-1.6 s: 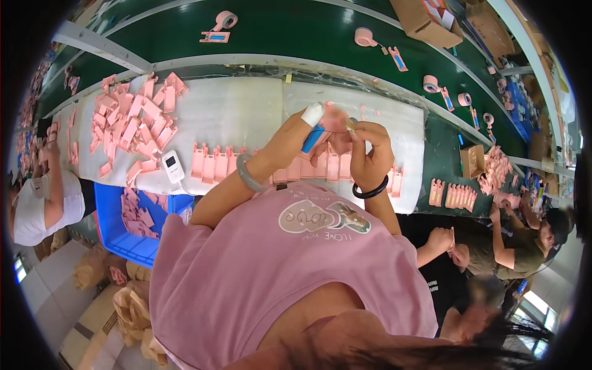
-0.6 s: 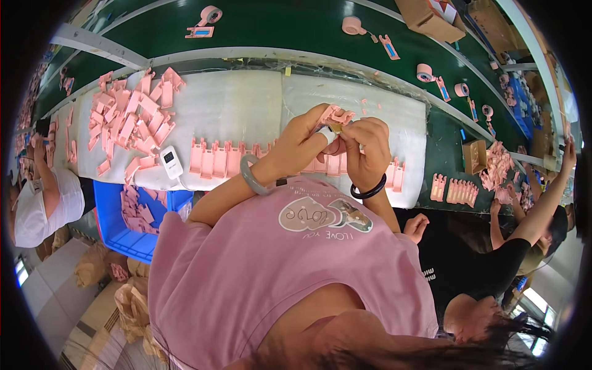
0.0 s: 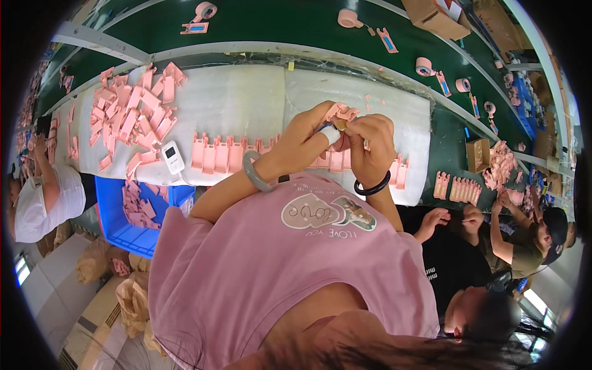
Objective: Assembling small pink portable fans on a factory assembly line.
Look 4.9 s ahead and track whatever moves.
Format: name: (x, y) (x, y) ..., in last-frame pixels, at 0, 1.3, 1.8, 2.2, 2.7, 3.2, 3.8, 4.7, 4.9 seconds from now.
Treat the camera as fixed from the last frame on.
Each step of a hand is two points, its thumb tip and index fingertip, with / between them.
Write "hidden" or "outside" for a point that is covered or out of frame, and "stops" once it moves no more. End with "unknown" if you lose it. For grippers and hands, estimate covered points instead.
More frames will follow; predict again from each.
pink portable fan assembly with blue battery: (340, 125) (303, 40) outside stops
pink portable fan assembly with blue battery: (366, 28) (366, 28) (337, 20) (340, 35) (344, 114) (333, 105) (330, 96) (346, 101) (348, 102)
left hand: (327, 134)/(346, 118) (290, 39)/(296, 33) (315, 59)/(318, 55) (335, 54)/(338, 56) (278, 107)/(281, 101) (305, 117)/(322, 85) (307, 105)/(326, 92) (320, 122)/(341, 100) (320, 126)/(341, 106)
right hand: (346, 128)/(349, 125) (354, 66)/(358, 58) (352, 52)/(367, 42) (349, 66)/(355, 45) (333, 107)/(322, 112) (332, 131)/(333, 126) (340, 110)/(345, 106) (343, 118)/(346, 113) (344, 119)/(347, 115)

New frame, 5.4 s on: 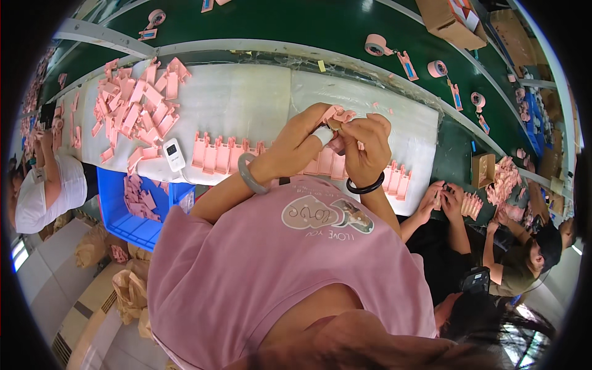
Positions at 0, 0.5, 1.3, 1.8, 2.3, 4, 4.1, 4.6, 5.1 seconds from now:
pink portable fan assembly with blue battery: (339, 127) (334, 124) (329, 104) (325, 111) (318, 114) (316, 136) (316, 137) (303, 122) (231, 1)
pink portable fan assembly with blue battery: (390, 53) (390, 53) (390, 53) (390, 53) (390, 53) (390, 53) (390, 53) (390, 53) (316, 30)
left hand: (318, 137)/(343, 116) (326, 131)/(345, 111) (327, 123)/(336, 107) (330, 129)/(334, 115) (320, 130)/(329, 115) (314, 153)/(325, 138) (316, 152)/(325, 141) (309, 117)/(316, 116) (241, 11)/(232, 6)
right hand: (341, 129)/(345, 127) (341, 130)/(344, 127) (337, 124)/(337, 117) (334, 131)/(335, 124) (330, 133)/(329, 126) (326, 148)/(326, 145) (327, 151)/(326, 147) (322, 130)/(324, 120) (341, 58)/(351, 43)

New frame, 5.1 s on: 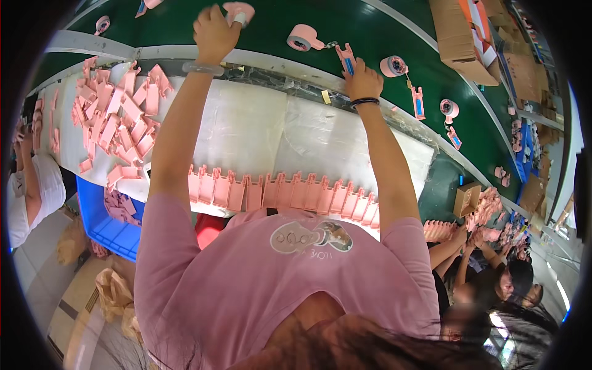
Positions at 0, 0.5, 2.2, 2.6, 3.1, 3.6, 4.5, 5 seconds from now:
pink portable fan assembly with blue battery: (231, 15) (137, 20) stops
pink portable fan assembly with blue battery: (326, 47) (304, 83) (334, 223) (333, 242) (338, 249) (338, 241) (333, 234) (324, 196)
left hand: (241, 13)/(232, 6) (313, 90)/(316, 89) (319, 173)/(336, 159) (316, 188)/(341, 170) (312, 203)/(351, 185) (313, 202)/(350, 185) (325, 196)/(346, 180) (320, 170)/(329, 160)
right hand: (345, 78)/(360, 63) (329, 114)/(339, 97) (346, 185)/(352, 183) (345, 195)/(350, 197) (340, 198)/(346, 199) (340, 197)/(345, 196) (338, 193)/(342, 193) (324, 174)/(329, 171)

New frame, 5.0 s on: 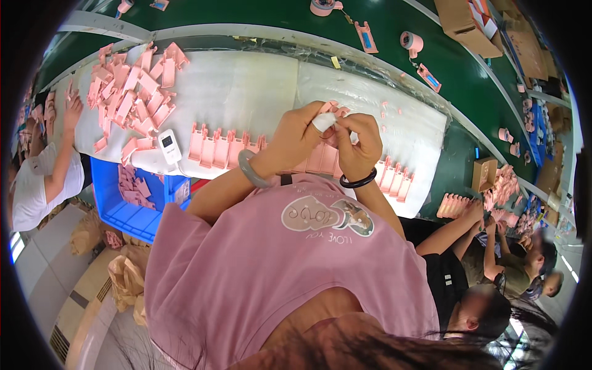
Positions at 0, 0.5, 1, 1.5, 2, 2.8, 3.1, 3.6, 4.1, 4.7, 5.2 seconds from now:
pink portable fan assembly with blue battery: (334, 122) (260, 6) outside stops
pink portable fan assembly with blue battery: (346, 18) (336, 15) (319, 34) (354, 117) (352, 143) (351, 154) (357, 163) (360, 162) (358, 159) (351, 144) (307, 68)
left hand: (331, 116)/(339, 109) (264, 8)/(259, 2) (322, 49)/(326, 49) (294, 109)/(320, 109) (315, 123)/(345, 106) (318, 135)/(353, 112) (330, 138)/(357, 120) (333, 141)/(363, 119) (347, 138)/(361, 115) (338, 129)/(349, 115) (300, 53)/(313, 52)
right hand: (336, 123)/(340, 118) (352, 49)/(369, 36) (330, 69)/(342, 51) (331, 119)/(326, 110) (337, 143)/(343, 137) (357, 136)/(362, 134) (358, 136)/(362, 135) (357, 136)/(362, 135) (356, 135)/(362, 133) (349, 131)/(355, 129) (365, 78)/(371, 67)

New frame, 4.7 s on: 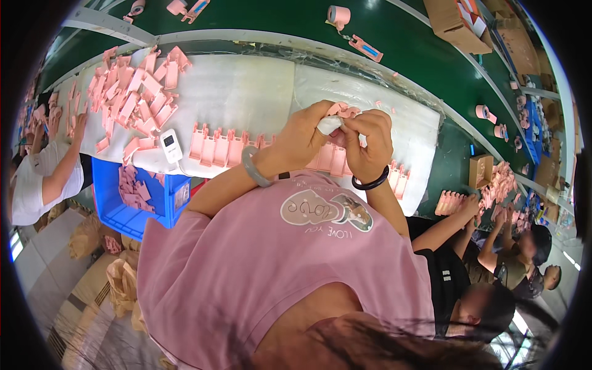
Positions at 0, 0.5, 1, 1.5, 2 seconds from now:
pink portable fan assembly with blue battery: (341, 122) (302, 65) outside stops
pink portable fan assembly with blue battery: (352, 32) (352, 32) (336, 21) (313, 45) (328, 149)
left hand: (333, 122)/(342, 110) (296, 54)/(308, 54) (285, 41)/(280, 31) (334, 79)/(334, 81) (295, 139)/(317, 143)
right hand: (343, 124)/(348, 121) (359, 78)/(364, 68) (353, 59)/(365, 53) (341, 90)/(345, 69) (335, 135)/(332, 131)

